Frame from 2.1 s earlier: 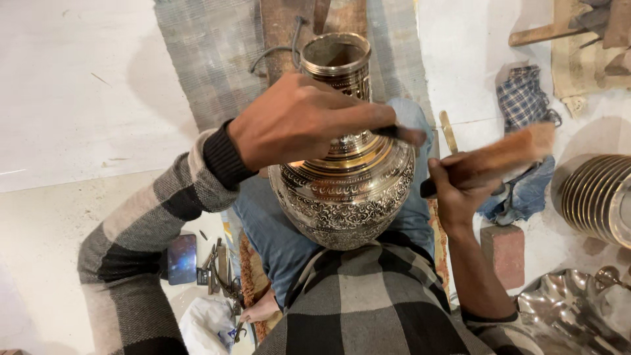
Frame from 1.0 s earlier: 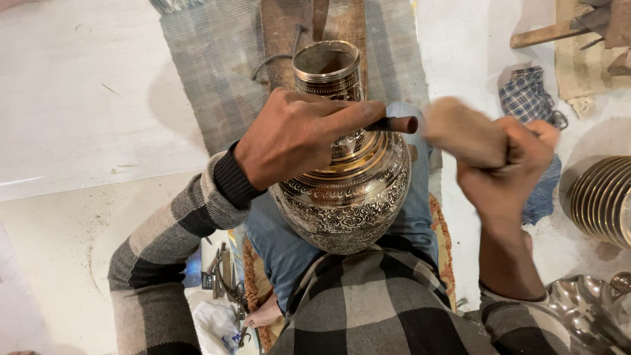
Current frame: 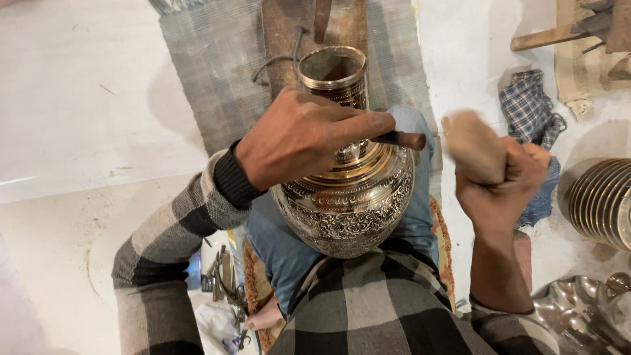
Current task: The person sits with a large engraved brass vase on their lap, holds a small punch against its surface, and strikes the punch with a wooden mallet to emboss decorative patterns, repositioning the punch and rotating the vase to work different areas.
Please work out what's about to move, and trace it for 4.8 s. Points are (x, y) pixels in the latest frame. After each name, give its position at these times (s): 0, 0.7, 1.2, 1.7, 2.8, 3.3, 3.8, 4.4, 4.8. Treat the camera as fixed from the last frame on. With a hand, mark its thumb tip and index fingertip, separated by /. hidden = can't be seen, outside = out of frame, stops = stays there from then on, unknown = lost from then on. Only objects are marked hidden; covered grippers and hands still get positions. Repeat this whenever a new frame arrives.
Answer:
small dark metal punch: (392, 138) (325, 80) (372, 114) (376, 129) (365, 109) (361, 103) (362, 103) (363, 105) (366, 107)
flat wooden mallet stick: (481, 153) (470, 175) (435, 157) (435, 144) (438, 147) (503, 95) (490, 81) (464, 78) (442, 74)
left hand: (347, 116)/(387, 116) (330, 102)/(346, 75) (318, 130)/(362, 98) (323, 123)/(379, 110) (316, 123)/(361, 92) (327, 112)/(351, 91) (316, 120)/(356, 87) (311, 129)/(357, 86) (316, 129)/(362, 88)
right hand: (457, 152)/(473, 172) (431, 181)/(435, 191) (404, 189)/(413, 183) (451, 174)/(461, 176) (418, 197)/(427, 188) (455, 139)/(467, 136) (460, 128)/(484, 125) (453, 131)/(466, 124) (449, 129)/(464, 117)

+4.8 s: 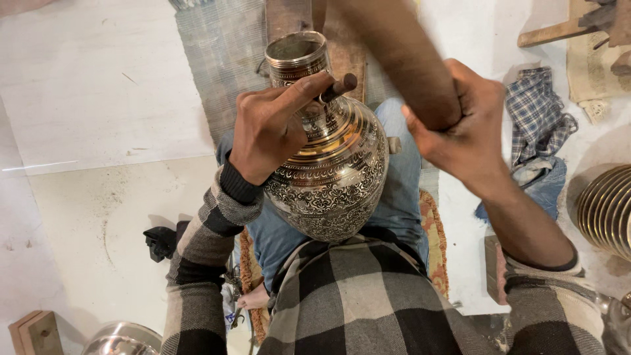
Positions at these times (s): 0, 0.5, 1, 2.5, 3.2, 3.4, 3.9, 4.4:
small dark metal punch: (333, 90) (329, 97) (277, 66) (334, 95) (310, 102) (305, 93) (302, 98) (299, 100)
flat wooden mallet stick: (404, 59) (345, 64) (393, 81) (378, 76) (359, 72) (352, 52) (298, 41) (328, 60)
left hand: (290, 111)/(325, 70) (288, 113)/(324, 72) (287, 80)/(280, 53) (294, 122)/(332, 76) (289, 108)/(294, 79) (285, 109)/(286, 75) (286, 121)/(290, 86) (281, 120)/(282, 77)
right hand: (413, 113)/(426, 101) (407, 105)/(418, 96) (379, 133)/(387, 119) (414, 112)/(421, 104) (396, 117)/(404, 101) (404, 93)/(417, 76) (399, 89)/(415, 61) (403, 85)/(421, 63)

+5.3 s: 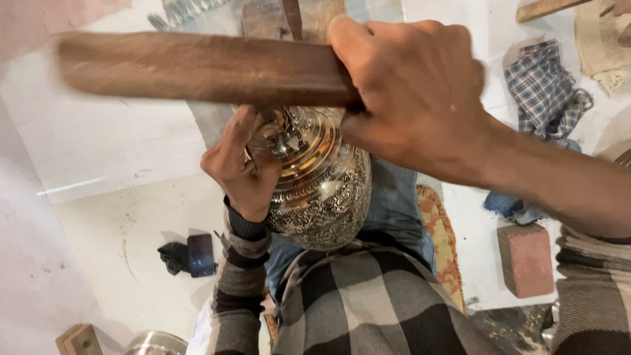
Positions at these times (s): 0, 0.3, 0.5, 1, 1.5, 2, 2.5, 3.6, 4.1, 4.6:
small dark metal punch: (266, 115) (267, 115) (228, 108) (265, 108) (275, 99) (281, 102) (264, 111) hidden (260, 112) (262, 113)
flat wooden mallet stick: (251, 72) (215, 54) (246, 54) (305, 56) (338, 40) (302, 64) (305, 48) (230, 79) (280, 69) (226, 63)
left hand: (253, 147)/(250, 108) (257, 142)/(255, 99) (254, 118)/(236, 96) (257, 124)/(242, 91) (256, 128)/(257, 87) (260, 133)/(268, 80) (255, 117)/(257, 90) (248, 126)/(239, 100) (248, 132)/(238, 99) (250, 135)/(232, 97)
right hand: (350, 106)/(351, 75) (347, 104)/(353, 72) (345, 108)/(350, 90) (344, 115)/(353, 93) (392, 91)/(399, 64) (376, 99)/(388, 86) (363, 106)/(372, 94) (349, 101)/(357, 71) (354, 98)/(354, 55) (334, 84)/(345, 57)

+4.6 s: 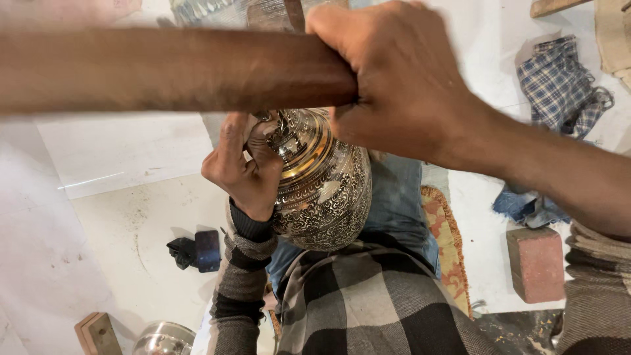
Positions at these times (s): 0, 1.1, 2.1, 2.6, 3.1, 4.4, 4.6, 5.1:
engraved brass vase: (305, 168) (305, 168) (305, 168) (305, 168) (305, 168) (305, 168) (305, 168) (291, 177)
small dark metal punch: (260, 116) (254, 113) (241, 106) (258, 103) (263, 118) (267, 112) (267, 111) (190, 103)
flat wooden mallet stick: (217, 71) (240, 44) (260, 44) (264, 55) (281, 82) (263, 79) (246, 78) (455, 32)
left hand: (250, 138)/(230, 101) (252, 120)/(211, 105) (252, 107)/(232, 86) (254, 112)/(241, 87) (254, 127)/(240, 92) (256, 123)/(241, 83) (257, 130)/(244, 88) (223, 108)/(192, 79)
right hand: (327, 89)/(336, 62) (358, 85)/(362, 70) (378, 91)/(381, 58) (372, 84)/(364, 57) (349, 88)/(349, 61) (337, 78)/(337, 55) (335, 81)/(339, 58) (399, 63)/(414, 55)

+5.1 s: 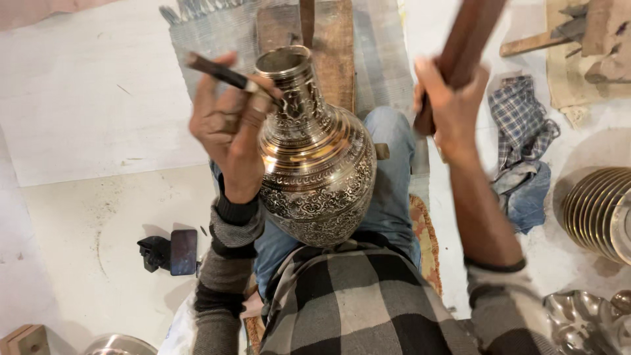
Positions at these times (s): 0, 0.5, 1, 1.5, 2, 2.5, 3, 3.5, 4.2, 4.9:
small dark metal punch: (233, 78) (298, 93) (302, 84) (303, 89) (306, 84) (307, 94) (314, 86) (312, 93) (314, 77) (314, 76)
flat wooden mallet stick: (461, 51) (430, 87) (371, 55) (325, 56) (362, 39) (327, 60) (361, 44) (352, 71) (469, 29) (409, 102)
left hand: (261, 88)/(240, 56) (290, 98)/(287, 78) (279, 105)/(284, 72) (282, 109)/(288, 70) (284, 108)/(292, 71) (283, 107)/(297, 75) (284, 111)/(300, 73) (287, 104)/(306, 69) (289, 103)/(297, 63) (298, 90)/(300, 64)
right hand: (413, 72)/(425, 68) (413, 159)/(426, 133) (413, 122)/(434, 102) (415, 109)/(422, 85) (412, 89)/(424, 74) (411, 101)/(418, 84) (422, 109)/(435, 95) (416, 124)/(427, 110) (402, 86)/(414, 84) (395, 150)/(404, 145)

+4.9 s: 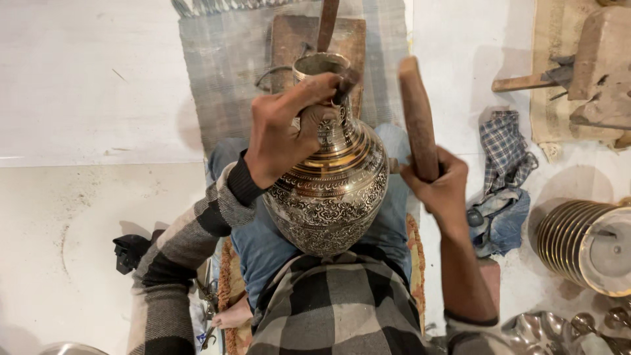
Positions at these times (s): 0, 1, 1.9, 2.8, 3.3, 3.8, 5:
small dark metal punch: (344, 88) (368, 93) (377, 126) (377, 130) (376, 134) (374, 138) (377, 139)
flat wooden mallet stick: (419, 123) (427, 158) (479, 172) (445, 168) (481, 193) (480, 204) (445, 183)
left hand: (325, 99)/(335, 75) (319, 90)/(368, 72) (330, 105)/(384, 103) (335, 100)/(385, 111) (334, 102)/(381, 109) (338, 99)/(381, 113) (343, 114)/(383, 124)
right hand: (402, 167)/(411, 164) (398, 185)/(407, 179) (425, 185)/(430, 188) (423, 186)/(431, 185) (427, 179)/(439, 186) (420, 177)/(430, 184) (408, 180)/(419, 186)

